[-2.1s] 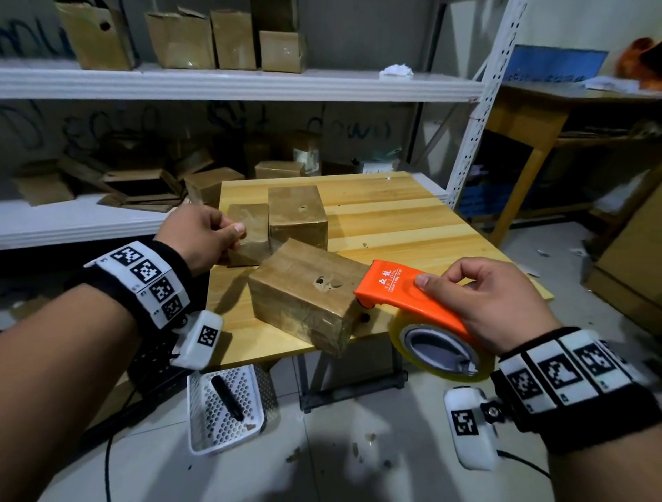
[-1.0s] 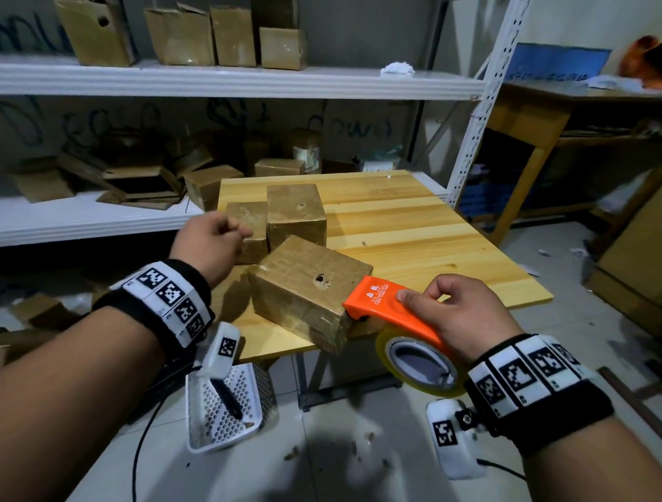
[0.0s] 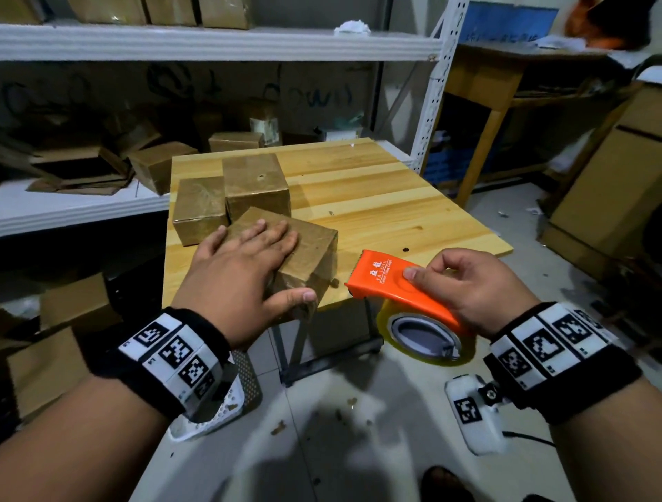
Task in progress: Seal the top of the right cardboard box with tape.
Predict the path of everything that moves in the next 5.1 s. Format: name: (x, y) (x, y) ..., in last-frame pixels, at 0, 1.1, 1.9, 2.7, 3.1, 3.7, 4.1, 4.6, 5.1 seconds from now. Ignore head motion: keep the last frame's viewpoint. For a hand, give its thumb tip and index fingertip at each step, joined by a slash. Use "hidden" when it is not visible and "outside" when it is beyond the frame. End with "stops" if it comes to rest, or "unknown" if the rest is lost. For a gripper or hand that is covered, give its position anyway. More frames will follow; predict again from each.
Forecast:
orange tape dispenser with tape roll: (416, 308) (384, 336) (389, 246) stops
left hand: (317, 287)/(300, 226) (317, 290)/(302, 228) (311, 295)/(301, 217) (297, 295)/(281, 238) (304, 293)/(273, 219) (244, 232)/(208, 203) (261, 239)/(211, 201) (252, 227)/(212, 197) (258, 242)/(212, 201)
right hand: (401, 271)/(423, 287) (359, 316)/(392, 310) (375, 242)/(390, 226) unknown

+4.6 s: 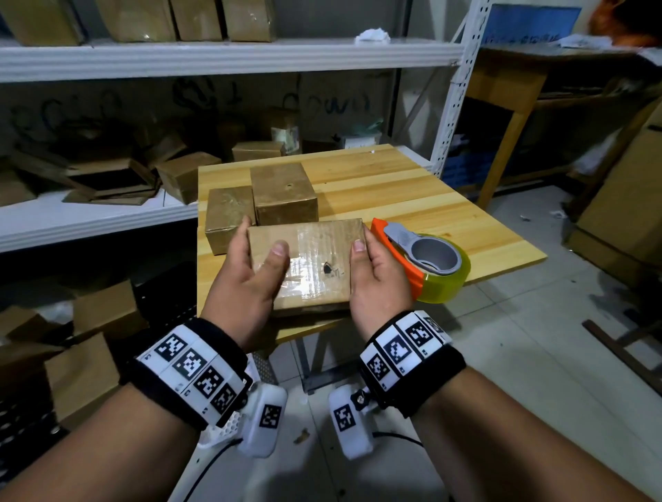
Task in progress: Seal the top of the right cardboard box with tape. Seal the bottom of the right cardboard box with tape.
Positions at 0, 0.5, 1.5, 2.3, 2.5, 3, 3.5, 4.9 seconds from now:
orange tape dispenser with tape roll: (422, 261) (422, 261) (422, 261) (422, 261) (422, 261) (422, 261) (414, 258) (389, 243)
left hand: (291, 239)/(247, 209) (295, 253)/(247, 212) (294, 253)/(249, 213) (253, 238)/(245, 221) (252, 227)/(251, 219) (285, 257)/(261, 226) (279, 255)/(261, 224) (308, 203)/(331, 231)
right hand: (356, 236)/(351, 221) (357, 240)/(351, 222) (338, 247)/(347, 223) (361, 241)/(364, 223) (312, 261)/(355, 221) (361, 249)/(361, 230) (398, 217)/(395, 213) (389, 219)/(388, 216)

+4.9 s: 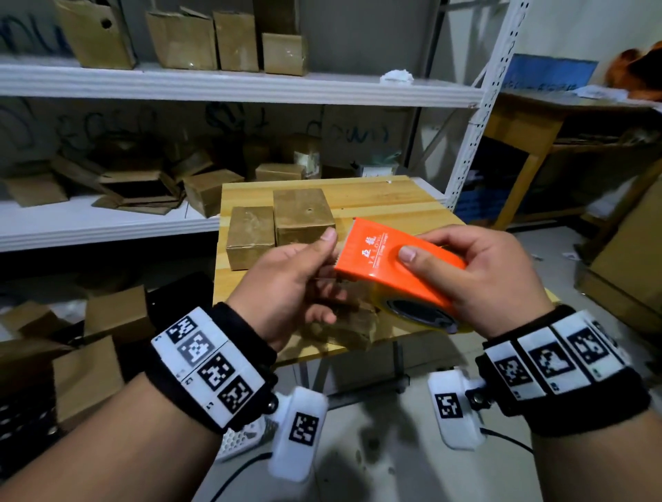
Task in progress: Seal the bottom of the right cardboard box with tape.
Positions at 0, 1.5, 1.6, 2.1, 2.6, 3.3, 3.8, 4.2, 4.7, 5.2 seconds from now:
taped cardboard box with a hole: (321, 305) (321, 305) (321, 305) (320, 294) (327, 295) (339, 292) (337, 296) (348, 300) (339, 288) (303, 274)
orange tape dispenser with tape roll: (405, 276) (428, 300) (428, 303) (425, 318) (425, 321) (441, 331) (458, 335) (460, 333) (426, 311) (425, 313)
left hand: (333, 233)/(350, 260) (245, 236)/(251, 258) (250, 240)/(255, 261) (269, 267)/(268, 289) (323, 257)/(325, 244) (351, 336)/(355, 254) (349, 358)/(346, 266) (359, 359)/(337, 271) (355, 336)/(311, 257) (317, 291)/(268, 242)
right hand: (409, 255)/(408, 252) (410, 266)/(425, 281) (411, 268)/(427, 285) (409, 275)/(421, 299) (410, 274)/(422, 302) (429, 287)/(441, 311) (447, 289)/(457, 313) (453, 285)/(459, 311) (434, 265)/(427, 287) (421, 265)/(425, 290)

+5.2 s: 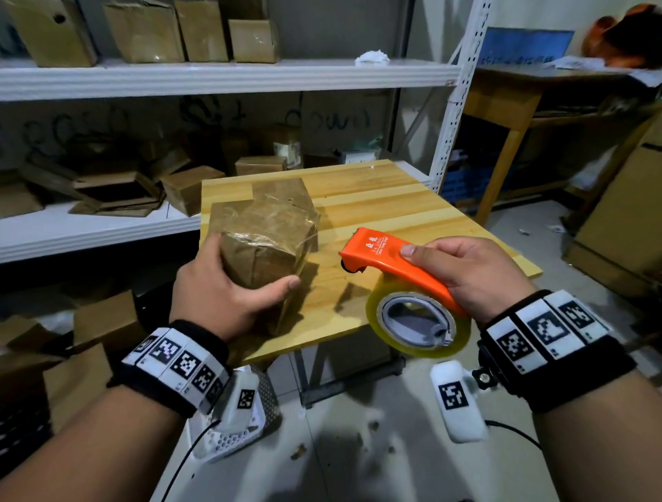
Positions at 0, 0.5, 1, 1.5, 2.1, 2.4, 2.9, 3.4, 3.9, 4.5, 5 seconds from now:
taped cardboard box with a hole: (268, 261) (265, 265) (281, 258) (260, 263) (258, 262) (265, 258) (280, 268) (278, 271) (281, 278) (284, 280) (288, 278)
orange tape dispenser with tape roll: (408, 293) (373, 309) (372, 314) (348, 304) (356, 317) (359, 313) (376, 325) (361, 320) (361, 318) (384, 322) (398, 329)
left hand: (297, 280)/(245, 234) (298, 282)/(213, 199) (304, 273)/(265, 220) (270, 233)/(227, 220) (215, 222)/(219, 239) (214, 223)/(222, 240) (233, 224)/(235, 247) (282, 260)/(249, 238) (314, 317)/(278, 239) (316, 315)/(278, 243) (318, 310)/(277, 246)
right hand: (399, 245)/(405, 270) (362, 262)/(371, 287) (358, 267)/(371, 295) (344, 259)/(352, 286) (347, 277)/(357, 297) (351, 275)/(361, 294) (360, 280)/(377, 307) (353, 272)/(365, 299) (353, 271)/(365, 299) (376, 281)/(386, 304) (388, 288)/(396, 309)

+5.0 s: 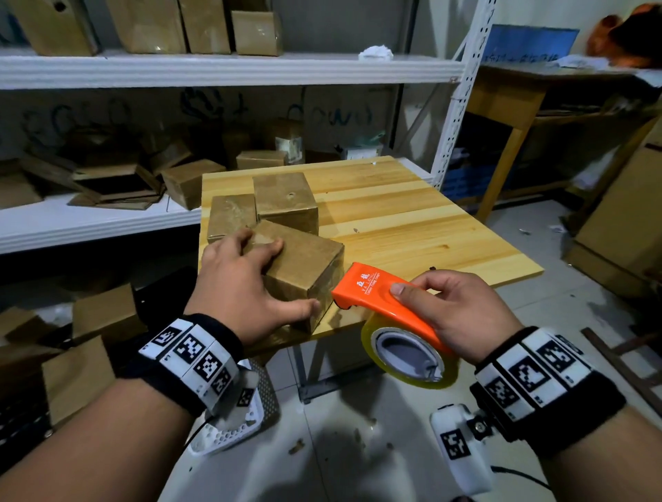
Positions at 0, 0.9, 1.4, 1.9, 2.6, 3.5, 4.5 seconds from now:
taped cardboard box with a hole: (290, 272) (267, 249) (266, 251) (258, 251) (261, 254) (262, 251) (281, 273)
orange tape dispenser with tape roll: (399, 325) (387, 313) (353, 317) (344, 310) (356, 304) (363, 315) (378, 335)
left hand: (319, 305)/(278, 240) (242, 222)/(244, 239) (228, 218)/(232, 184) (266, 233)/(233, 206) (263, 225)/(233, 209) (211, 210)/(214, 224) (253, 232)/(256, 209)
right hand: (390, 283)/(398, 304) (381, 273)/(387, 294) (344, 271)/(356, 297) (339, 265)/(348, 291) (351, 265)/(358, 285) (357, 278)/(363, 297) (362, 289)/(373, 306)

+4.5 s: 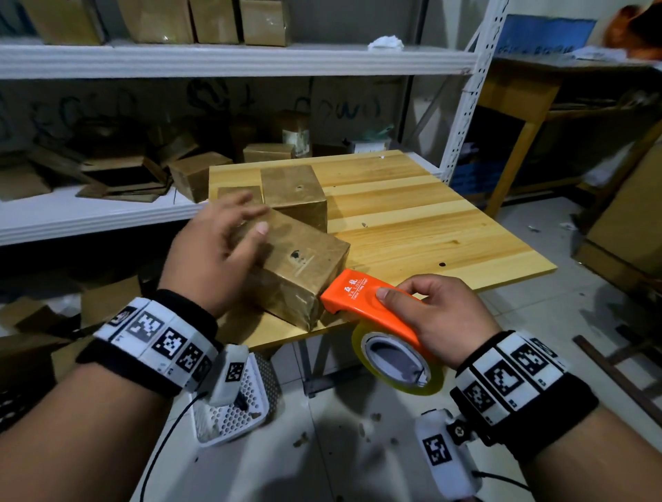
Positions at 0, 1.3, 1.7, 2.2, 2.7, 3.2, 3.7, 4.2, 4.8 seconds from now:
taped cardboard box with a hole: (290, 266) (294, 273) (294, 273) (295, 273) (294, 273) (295, 275) (293, 277) (293, 278) (314, 271)
orange tape dispenser with tape roll: (388, 331) (417, 334) (401, 330) (403, 319) (419, 255) (426, 264) stops
left hand: (262, 224)/(264, 202) (308, 267)/(292, 227) (308, 267)/(294, 227) (308, 264)/(295, 228) (312, 262)/(294, 226) (292, 252)/(293, 232) (295, 254)/(290, 233) (252, 223)/(263, 237) (261, 235)/(261, 219)
right hand: (372, 283)/(382, 301) (395, 286)/(413, 315) (375, 286)/(398, 306) (376, 279)/(404, 299) (413, 248)/(419, 234) (386, 206)/(390, 206) unknown

